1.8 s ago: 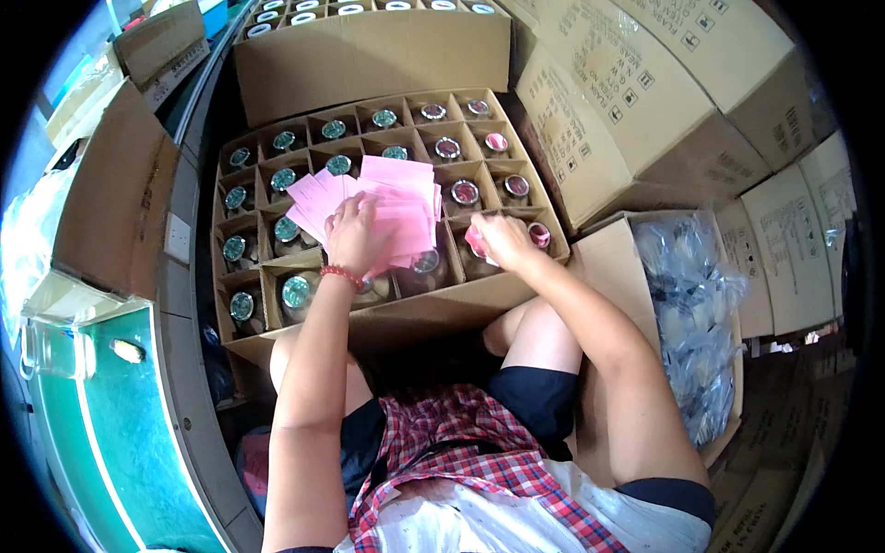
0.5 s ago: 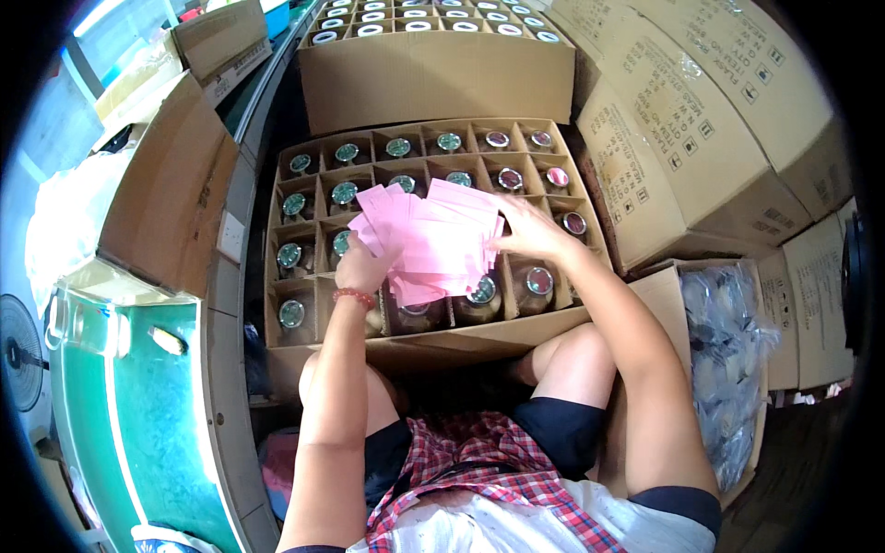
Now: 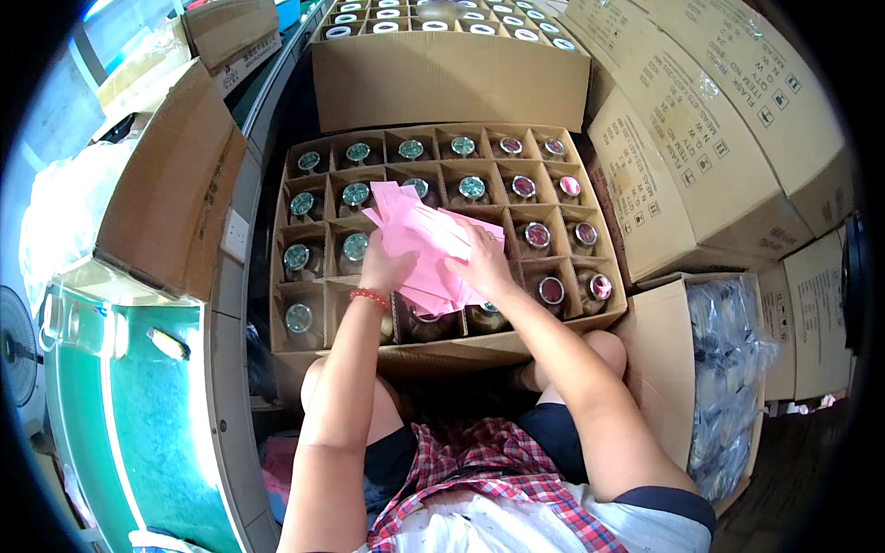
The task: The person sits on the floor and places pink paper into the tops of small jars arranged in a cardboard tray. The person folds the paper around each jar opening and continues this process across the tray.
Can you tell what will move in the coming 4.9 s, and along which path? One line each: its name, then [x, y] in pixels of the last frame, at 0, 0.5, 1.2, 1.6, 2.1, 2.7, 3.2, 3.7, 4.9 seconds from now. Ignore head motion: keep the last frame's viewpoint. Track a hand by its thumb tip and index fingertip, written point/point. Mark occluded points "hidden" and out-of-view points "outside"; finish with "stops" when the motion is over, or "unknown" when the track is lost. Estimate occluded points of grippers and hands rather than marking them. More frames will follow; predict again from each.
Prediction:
stack of pink paper sheets: [431, 252] [429, 256] [404, 260] [368, 264] [376, 277] stops
pink paper sheet: hidden hidden hidden hidden [406, 214] [453, 178] [433, 204] [408, 199] [483, 182]
pink paper sheet: hidden hidden hidden hidden hidden [361, 219] [357, 213] [359, 210] [382, 206]
left hand: [416, 253]/[392, 230] [408, 265]/[379, 236] [357, 247]/[348, 231] [316, 249]/[310, 239] [397, 216]/[403, 221] [343, 218]/[347, 214] [334, 213]/[346, 208] [332, 212]/[345, 209] [357, 206]/[364, 204]
right hand: [447, 262]/[460, 221] [462, 259]/[478, 218] [413, 259]/[416, 236] [393, 219]/[394, 223] [429, 192]/[421, 192] [476, 172]/[480, 161] [451, 202]/[468, 191] [420, 215]/[425, 209] [485, 190]/[488, 167]

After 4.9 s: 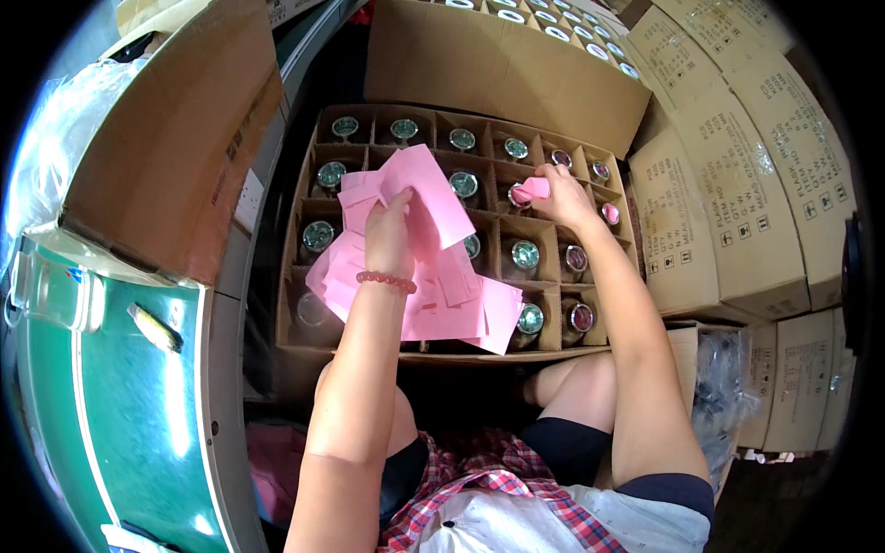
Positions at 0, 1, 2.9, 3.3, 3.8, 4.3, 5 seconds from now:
pink paper sheet: [431, 196] [476, 205] hidden hidden [517, 145] stops
pink paper sheet: hidden hidden [399, 145] [437, 175] [480, 130] hidden hidden
pink paper sheet: hidden hidden hidden hidden [401, 178] [396, 150] [428, 149]
left hand: [404, 190]/[409, 188] [468, 191]/[470, 193] [383, 144]/[385, 149] [423, 157]/[419, 166] [394, 192]/[368, 176] [390, 171]/[377, 163] [396, 145]/[396, 144]
right hand: [532, 198]/[538, 175] [508, 185]/[495, 179] [509, 146]/[512, 140] [461, 143]/[447, 140] [500, 115]/[491, 115] [465, 144]/[457, 135] [427, 120]/[427, 121]

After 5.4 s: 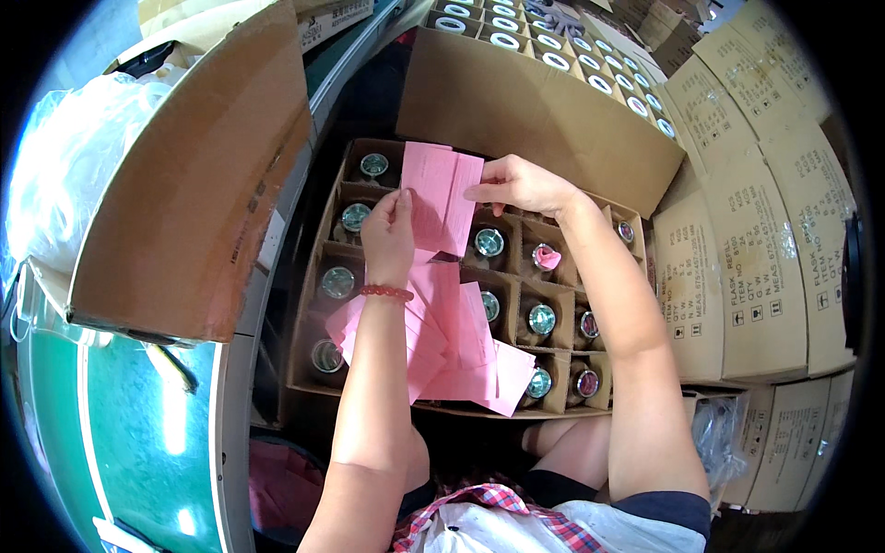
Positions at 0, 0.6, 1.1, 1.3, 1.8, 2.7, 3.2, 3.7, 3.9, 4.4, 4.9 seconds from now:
pink paper sheet: [442, 196] [462, 161] [445, 212] [428, 205] [458, 156] hidden hidden hidden hidden hidden [436, 174]
pink paper sheet: hidden [394, 189] [411, 201] [391, 189] [363, 204] [371, 193] [362, 174] [371, 155] [371, 156] stops
left hand: [405, 194]/[408, 191] [386, 202]/[391, 196] [401, 202]/[405, 198] [386, 203]/[391, 194] [345, 208]/[350, 205] [353, 200]/[360, 198] [375, 201]/[372, 195] [408, 198]/[396, 185] [392, 201]/[386, 188] [307, 214]/[308, 204] [321, 215]/[323, 204]
right hand: [469, 190]/[473, 196] [495, 152]/[491, 147] [433, 201]/[426, 192] [433, 218]/[421, 190] [460, 160]/[460, 148] [441, 188]/[431, 173] [398, 187]/[388, 164] [389, 165]/[386, 160] [385, 168]/[380, 160] [383, 170]/[380, 159] [443, 247]/[428, 231]

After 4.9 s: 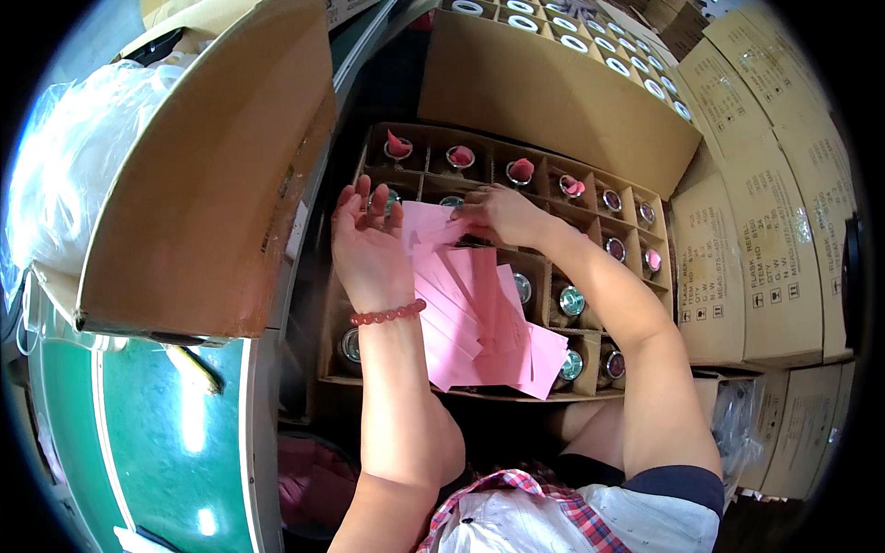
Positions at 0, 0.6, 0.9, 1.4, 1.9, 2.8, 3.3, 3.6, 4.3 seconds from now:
stack of pink paper sheets: [467, 315] [467, 315] [467, 315] [467, 315] [467, 315] [467, 315] [467, 315] [467, 315] [443, 293]
pink paper sheet: hidden [487, 213] [511, 228] [522, 236] [512, 232] [548, 236] [540, 232] [535, 230] [523, 225]
pink paper sheet: hidden hidden hidden hidden hidden [443, 214] [452, 208] [529, 229] [595, 316]
left hand: [351, 201]/[352, 190] [485, 209]/[482, 213] [502, 210]/[498, 227] [508, 208]/[498, 230] [486, 198]/[481, 224] [403, 186]/[395, 178] [398, 187]/[397, 183] [489, 201]/[477, 195] [405, 316]/[355, 284]
right hand: [472, 232]/[456, 216] [505, 235]/[493, 214] [530, 235]/[524, 226] [557, 233]/[551, 239] [543, 274]/[531, 291] [570, 240]/[559, 232] [513, 218]/[507, 193] [530, 271]/[545, 208] [588, 301]/[587, 298]

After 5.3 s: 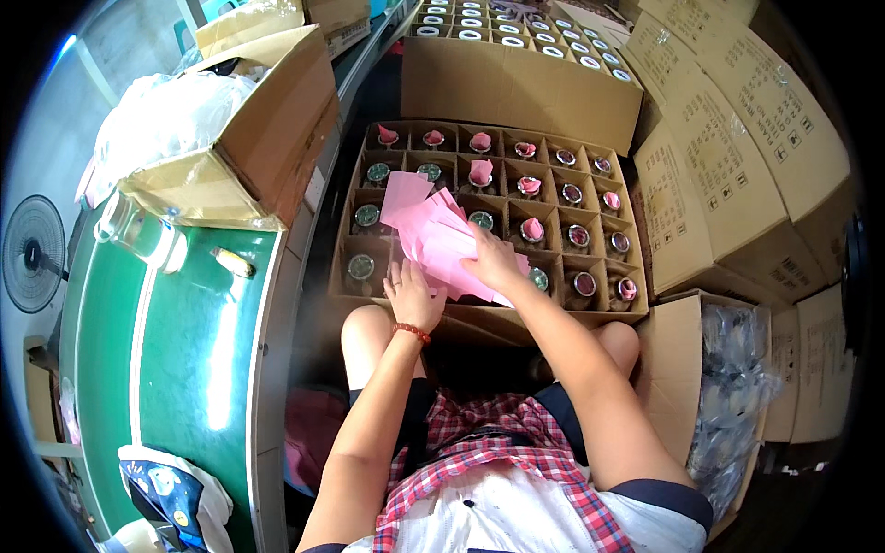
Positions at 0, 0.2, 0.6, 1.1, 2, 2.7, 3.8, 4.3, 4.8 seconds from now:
stack of pink paper sheets: [445, 246] [453, 252] [464, 268] [425, 324] [461, 287] [432, 301] [377, 300] [369, 303] [344, 306]
pink paper sheet: hidden hidden hidden [481, 279] [502, 262] [543, 256] [533, 278] stops
left hand: [440, 286]/[414, 260] [448, 291]/[423, 264] [443, 274]/[454, 279] [423, 327]/[420, 308] [462, 291]/[466, 276] [435, 314]/[442, 304] [381, 321]/[389, 307] [372, 317]/[384, 308] [345, 321]/[357, 307]
right hand: [461, 262]/[475, 222] [472, 259]/[480, 224] [483, 266]/[478, 239] [489, 282]/[497, 258] [493, 274]/[486, 262] [556, 250]/[556, 241] [541, 276]/[539, 264] [473, 299]/[465, 265] [414, 286]/[407, 284]

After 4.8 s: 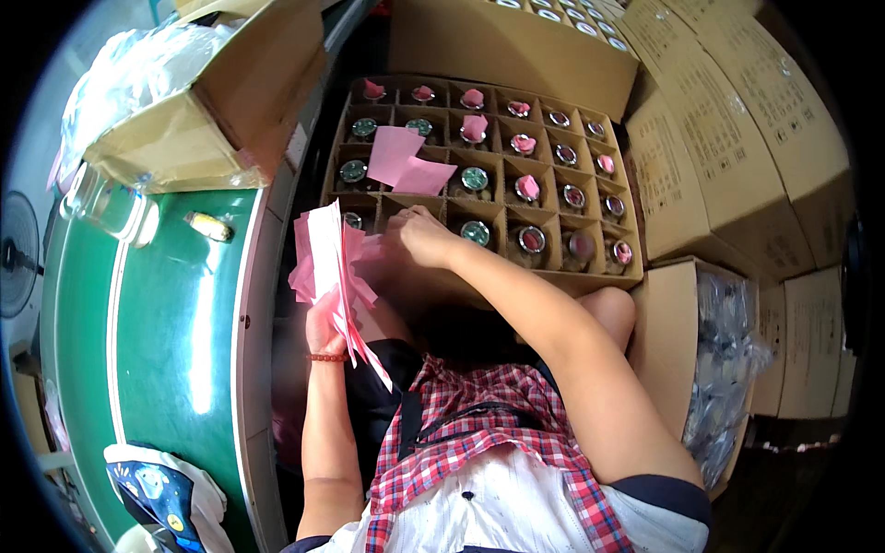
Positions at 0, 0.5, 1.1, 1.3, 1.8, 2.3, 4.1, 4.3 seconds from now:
pink paper sheet: [371, 246] [469, 230] [470, 230] [466, 231] [473, 230] stops
pink paper sheet: [425, 177] [425, 177] [425, 177] [425, 177] [413, 175] [482, 166] hidden hidden
right hand: [403, 246]/[394, 244] [493, 228]/[490, 224] [478, 226]/[478, 216] [475, 244]/[470, 229] [426, 173]/[427, 146] [509, 159]/[495, 158] [415, 155]/[390, 143] [414, 168]/[401, 160]

